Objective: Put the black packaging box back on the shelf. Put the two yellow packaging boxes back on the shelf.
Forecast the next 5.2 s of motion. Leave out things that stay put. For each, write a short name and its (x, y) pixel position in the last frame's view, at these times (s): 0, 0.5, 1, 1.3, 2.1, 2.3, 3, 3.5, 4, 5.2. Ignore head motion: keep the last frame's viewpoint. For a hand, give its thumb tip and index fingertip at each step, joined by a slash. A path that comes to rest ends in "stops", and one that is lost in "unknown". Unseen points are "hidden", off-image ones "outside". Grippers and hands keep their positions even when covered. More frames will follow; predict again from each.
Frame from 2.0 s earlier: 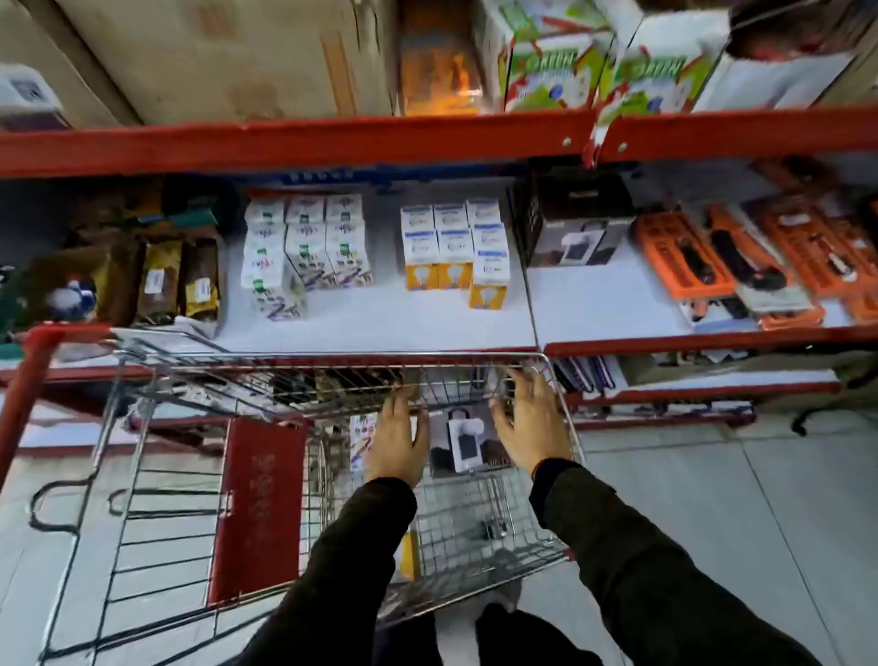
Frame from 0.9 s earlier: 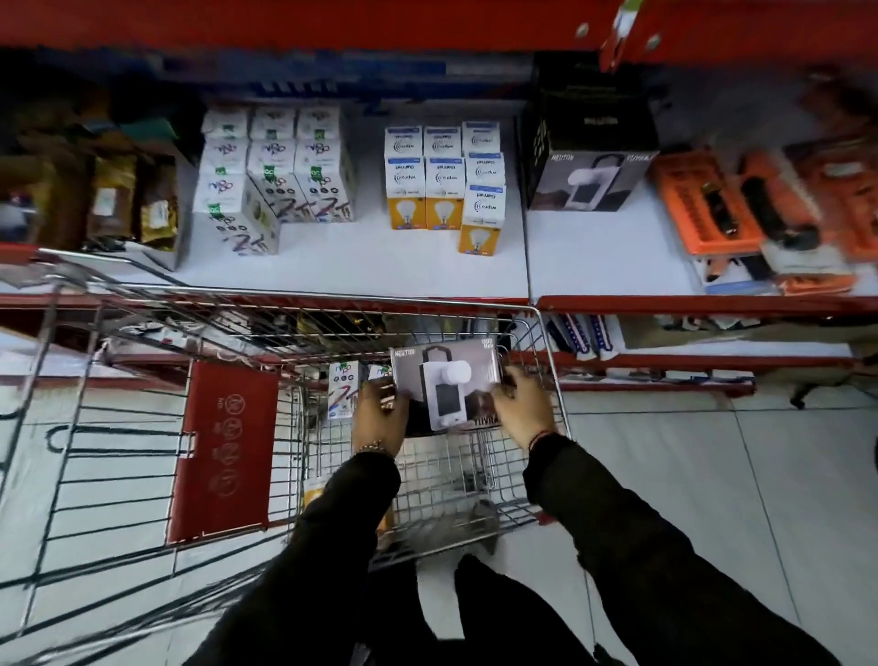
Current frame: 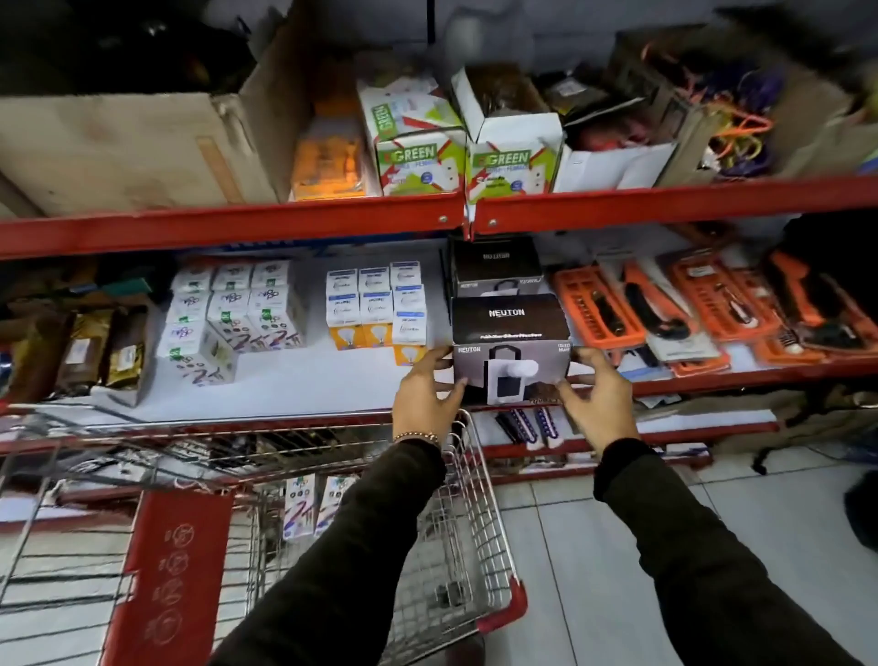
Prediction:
black Neuton box: (510, 347) (509, 333) (523, 331) stops
yellow light bulb box: (268, 628) (268, 628) (268, 628) (268, 628) (276, 628) (273, 627) (280, 630) (302, 543) (314, 384) (350, 362)
yellow light bulb box: hidden hidden hidden hidden (325, 623) (324, 620) (335, 607) (354, 528) (377, 376) (382, 358)
left hand: (466, 380)/(450, 348) (465, 363)/(456, 342) (450, 392)/(446, 372) (383, 465)/(384, 449) (284, 602)/(258, 627) (290, 603)/(252, 620) (291, 598)/(262, 607) (307, 540)/(274, 537) (320, 380)/(275, 374) (318, 368)/(330, 346)
right hand: (559, 383)/(570, 359) (555, 359)/(560, 339) (524, 396)/(531, 377) (433, 459)/(437, 440) (313, 608)/(365, 575) (298, 616)/(360, 571) (311, 598)/(352, 572) (334, 546)/(357, 527) (352, 390)/(389, 366) (374, 368)/(381, 347)

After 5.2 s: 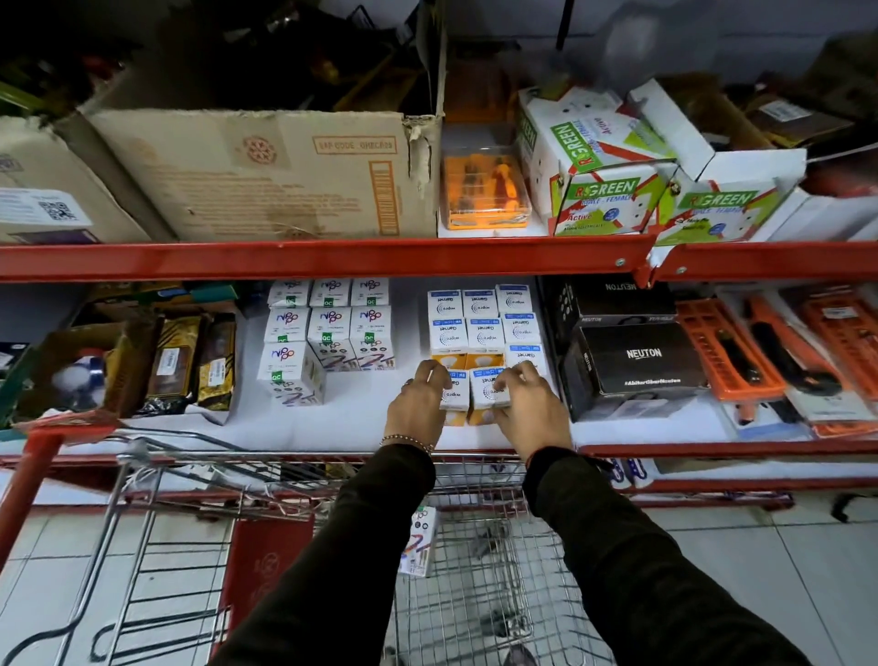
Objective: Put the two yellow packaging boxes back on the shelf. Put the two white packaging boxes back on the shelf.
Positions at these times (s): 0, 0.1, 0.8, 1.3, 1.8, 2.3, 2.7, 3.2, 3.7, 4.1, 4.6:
white Nippo box: (375, 530) (375, 530) (375, 530) (375, 530) (382, 524) (378, 536) (362, 547) (311, 519) (303, 397) (327, 391) (326, 391)
white Nippo box: (417, 541) (417, 541) (417, 541) (417, 541) (410, 536) (409, 540) (412, 551) (394, 514) (388, 389) stops
left hand: (431, 407)/(443, 383) (434, 399)/(443, 374) (444, 416)/(439, 385) (372, 530)/(340, 508) (396, 503)/(363, 516) (391, 512)/(356, 516) (377, 553)/(348, 545) (335, 530)/(292, 506) (331, 410)/(277, 389) (353, 405)/(292, 392) (336, 392)/(298, 399)
right hand: (492, 412)/(499, 389) (486, 409)/(498, 387) (483, 421)/(488, 396) (413, 533)/(433, 525) (398, 506)/(427, 524) (392, 510)/(429, 517) (386, 553)/(422, 560) (365, 541)/(419, 499) (361, 411)/(419, 367) (355, 408)/(403, 378) (375, 402)/(399, 388)

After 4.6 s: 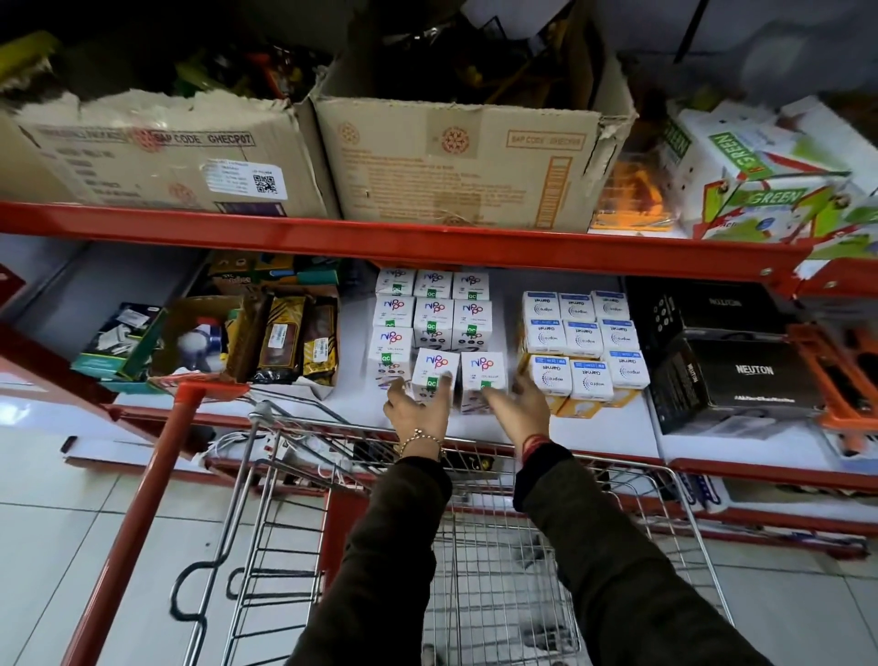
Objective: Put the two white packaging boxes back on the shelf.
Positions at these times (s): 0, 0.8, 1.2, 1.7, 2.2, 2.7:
white Nippo box: (435, 375) (432, 363) stops
white Nippo box: (483, 379) (474, 363) stops
left hand: (448, 376)/(404, 381) (424, 363)/(426, 379) (427, 355)/(427, 370) (488, 396)/(494, 402) (543, 373)/(545, 386) (544, 372)/(548, 389)
right hand: (482, 390)/(499, 381) (488, 366)/(484, 374) (489, 357)/(483, 373) (590, 418)/(575, 419) (603, 391)/(597, 396) (606, 383)/(601, 388)

